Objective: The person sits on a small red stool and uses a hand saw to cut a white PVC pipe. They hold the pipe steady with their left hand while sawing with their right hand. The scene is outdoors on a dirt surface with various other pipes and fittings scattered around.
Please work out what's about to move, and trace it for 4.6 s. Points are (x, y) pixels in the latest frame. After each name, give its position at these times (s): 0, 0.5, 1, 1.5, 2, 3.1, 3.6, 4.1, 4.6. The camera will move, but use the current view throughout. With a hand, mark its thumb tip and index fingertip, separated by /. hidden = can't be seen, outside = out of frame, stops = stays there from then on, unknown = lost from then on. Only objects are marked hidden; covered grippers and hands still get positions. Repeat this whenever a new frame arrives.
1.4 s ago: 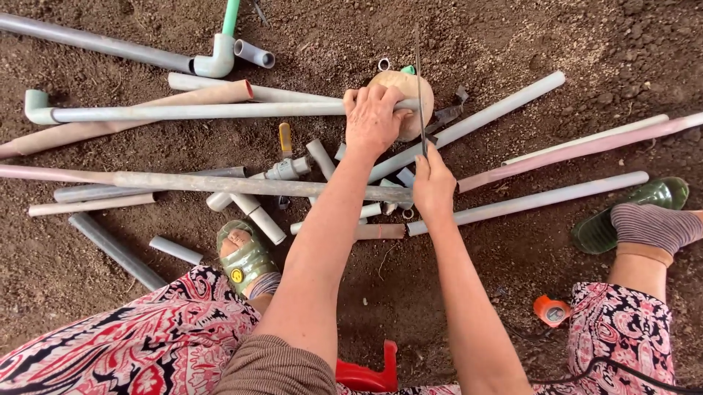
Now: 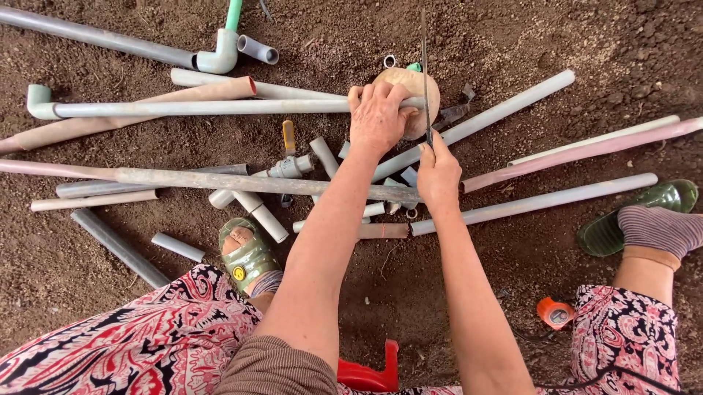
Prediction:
thin hand saw blade: (425, 77) (428, 129) (428, 85) (428, 104) (428, 122) (429, 121) (427, 104) (429, 111) (429, 106)
right hand: (427, 144)/(433, 129) (426, 191)/(435, 172) (425, 153)/(434, 137) (424, 165)/(428, 153) (424, 184)/(433, 170) (425, 183)/(434, 168) (421, 166)/(431, 152) (430, 179)/(430, 168) (426, 173)/(432, 160)

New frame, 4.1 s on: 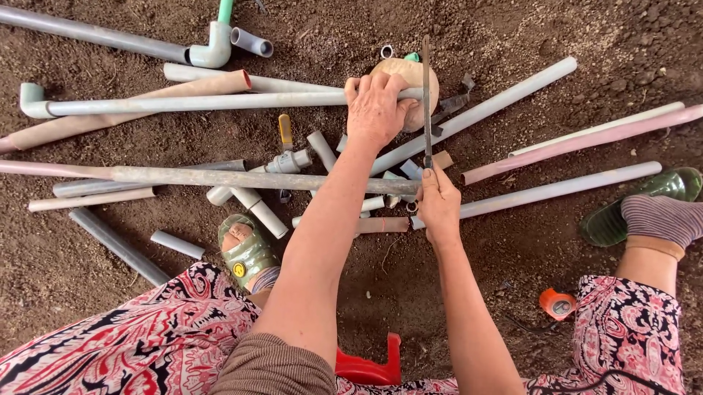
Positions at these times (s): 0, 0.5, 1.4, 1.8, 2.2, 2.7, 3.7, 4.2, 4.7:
thin hand saw blade: (426, 103) (426, 97) (426, 91) (429, 131) (444, 121) (425, 129) (425, 104) (423, 63) (425, 110)
right hand: (428, 172)/(427, 161) (423, 166)/(429, 153) (425, 156)/(431, 146) (435, 200)/(436, 188) (450, 192)/(445, 183) (432, 197)/(432, 188) (427, 169)/(429, 161) (428, 127)/(428, 120) (424, 178)/(422, 167)

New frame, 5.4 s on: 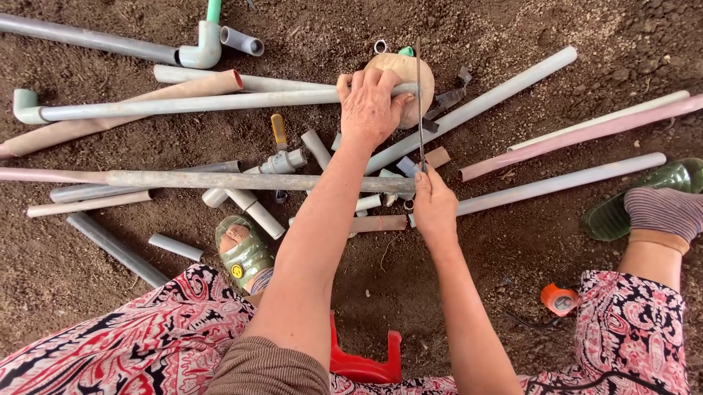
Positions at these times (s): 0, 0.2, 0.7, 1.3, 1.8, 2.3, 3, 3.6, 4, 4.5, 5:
thin hand saw blade: (420, 104) (420, 106) (419, 79) (419, 113) (420, 70) (421, 109) (420, 104) (418, 62) (422, 125) (418, 63) (422, 123)
right hand: (422, 175)/(421, 164) (417, 176)/(415, 164) (424, 145)/(425, 140) (420, 178)/(422, 171) (419, 141)/(410, 136) (422, 180)/(421, 168) (423, 173)/(421, 162) (420, 130)/(412, 132) (424, 194)/(422, 181) (419, 131)/(410, 136) (426, 193)/(424, 180)

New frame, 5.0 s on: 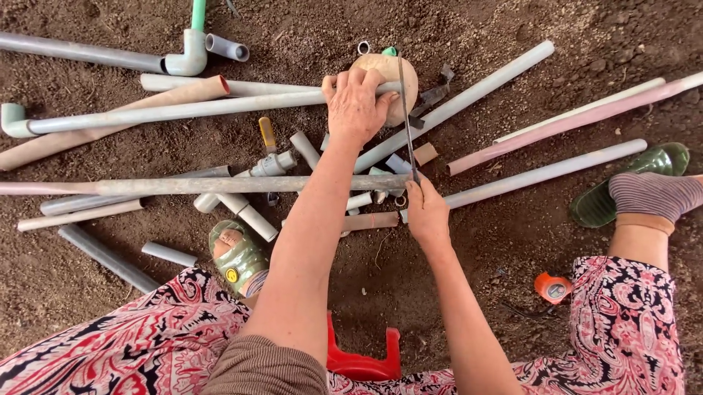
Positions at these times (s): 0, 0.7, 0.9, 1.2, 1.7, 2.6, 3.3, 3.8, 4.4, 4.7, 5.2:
thin hand saw blade: (406, 117) (404, 101) (405, 113) (400, 66) (406, 112) (402, 76) (403, 81) (407, 110) (406, 110) (405, 101) (406, 113)
right hand: (413, 186)/(411, 174) (409, 169)/(406, 159) (411, 181)/(409, 169) (405, 131)/(398, 133) (410, 181)/(408, 169) (406, 144)/(401, 139) (407, 147)/(404, 142) (410, 176)/(407, 165) (406, 174)/(405, 166) (405, 167)/(403, 165) (404, 179)/(400, 176)

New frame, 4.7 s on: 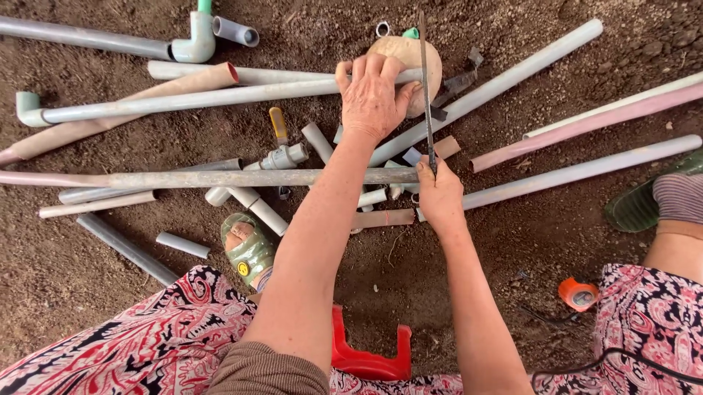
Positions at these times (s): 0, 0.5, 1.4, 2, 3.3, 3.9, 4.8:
thin hand saw blade: (426, 92) (426, 106) (424, 62) (423, 64) (423, 53) (424, 58) (423, 59)
right hand: (423, 165)/(421, 161) (421, 178)/(417, 173) (432, 139)/(432, 121) (432, 142)/(434, 127) (432, 128)/(429, 116) (426, 134)/(430, 120) (428, 138)/(427, 124)

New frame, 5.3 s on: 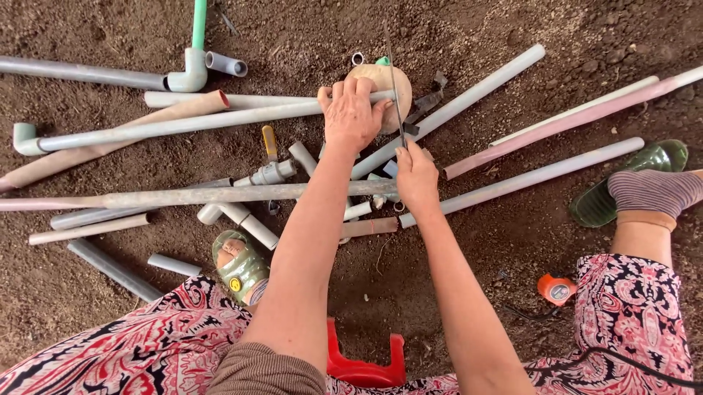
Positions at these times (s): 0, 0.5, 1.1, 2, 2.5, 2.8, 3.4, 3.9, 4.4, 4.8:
thin hand saw blade: (394, 83) (395, 92) (396, 105) (395, 103) (397, 107) (393, 85) (397, 109) (398, 115) (395, 94) (395, 88)
right hand: (403, 145)/(408, 137) (402, 154)/(407, 144) (406, 169)/(409, 160) (403, 165)/(406, 154) (405, 171)/(400, 160) (402, 150)/(396, 147) (404, 171)/(405, 159) (405, 171)/(409, 163) (409, 160)/(408, 147) (405, 155)/(406, 139)

